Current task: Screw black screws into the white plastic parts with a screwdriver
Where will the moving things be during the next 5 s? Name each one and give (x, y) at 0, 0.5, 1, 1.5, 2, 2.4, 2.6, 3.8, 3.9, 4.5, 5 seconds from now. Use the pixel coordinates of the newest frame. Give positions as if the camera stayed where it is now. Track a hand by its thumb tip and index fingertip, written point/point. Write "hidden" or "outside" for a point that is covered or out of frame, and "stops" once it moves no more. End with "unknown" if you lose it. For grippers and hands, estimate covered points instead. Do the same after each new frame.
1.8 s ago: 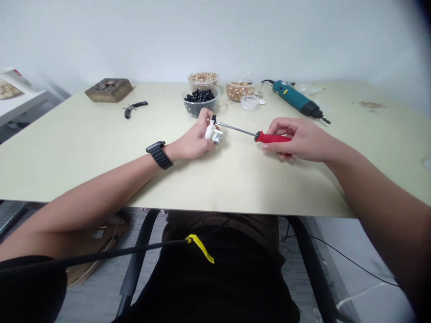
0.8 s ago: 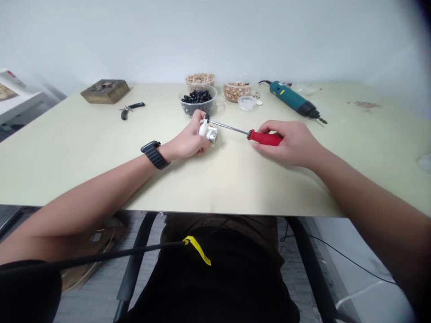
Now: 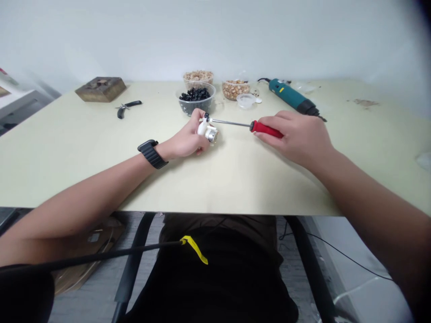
red-handled screwdriver: (254, 127) (253, 133) (256, 130) (265, 115) (243, 122) (251, 119) (251, 120) (257, 113) (260, 109) (180, 166) (206, 117)
white plastic part with metal center: (207, 131) (207, 132) (207, 133) (216, 134) (230, 136) (243, 144) (244, 145) (240, 140) (238, 138) stops
black screw: (207, 117) (206, 117) (207, 118) (214, 117) (221, 126) (228, 135) (228, 136) (225, 142) (223, 143) (222, 141) hidden
left hand: (207, 149)/(203, 122) (209, 149)/(203, 121) (209, 151)/(205, 122) (222, 152)/(212, 120) unknown
right hand: (255, 133)/(255, 133) (251, 140)/(258, 140) (256, 135)/(258, 138) (252, 134)/(261, 131) (230, 146)/(240, 134) (244, 146)/(245, 131) (244, 147)/(246, 133) (243, 136)/(256, 127) (242, 135)/(254, 127) (198, 177)/(172, 157) (215, 142)/(201, 132)

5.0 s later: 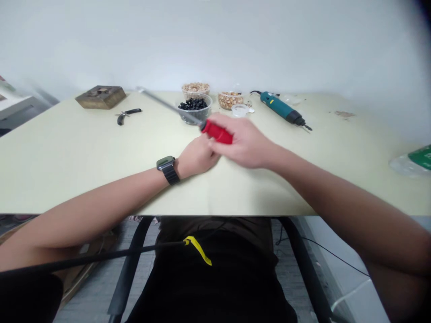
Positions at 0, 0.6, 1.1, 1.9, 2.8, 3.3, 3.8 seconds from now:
red-handled screwdriver: (204, 126) (237, 118) (238, 116) (238, 125) stops
white plastic part with metal center: (232, 142) (231, 143) (223, 142) stops
clear tub of black screws: (193, 109) (193, 109) (193, 109) (191, 112) (181, 118) stops
right hand: (212, 148)/(200, 139) (233, 132)/(242, 129) (235, 127)/(240, 128) (239, 133)/(239, 135) stops

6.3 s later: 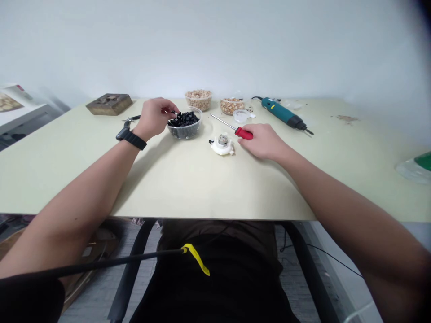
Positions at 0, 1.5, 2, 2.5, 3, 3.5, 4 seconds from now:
red-handled screwdriver: (238, 132) hidden hidden hidden (243, 134) (238, 142) (238, 143)
black screw: (177, 114) hidden hidden hidden (217, 152) (212, 154) (219, 150)

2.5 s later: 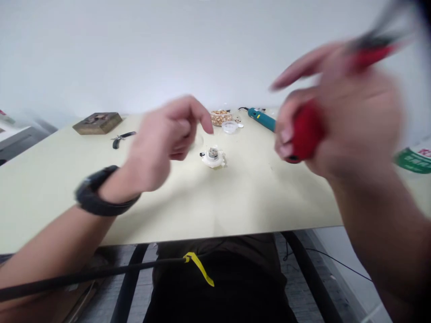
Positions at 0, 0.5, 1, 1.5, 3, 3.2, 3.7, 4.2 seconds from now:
red-handled screwdriver: hidden (231, 147) (228, 154) (228, 155) (230, 153) (234, 152) stops
black screw: hidden (208, 166) (204, 168) (211, 163) (199, 148) stops
left hand: (180, 126)/(199, 130) (209, 167)/(218, 170) (214, 169)/(220, 172) (216, 166)/(216, 163) (208, 154)/(201, 150) (205, 152)/(198, 149) stops

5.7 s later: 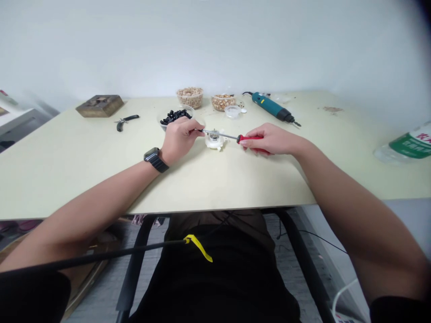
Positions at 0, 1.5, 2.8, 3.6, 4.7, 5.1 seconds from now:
right hand: (234, 146)/(248, 152) (240, 147)/(243, 142) (249, 145)/(251, 133) (250, 145)/(253, 132) (250, 144)/(249, 132) (252, 143)/(252, 132)

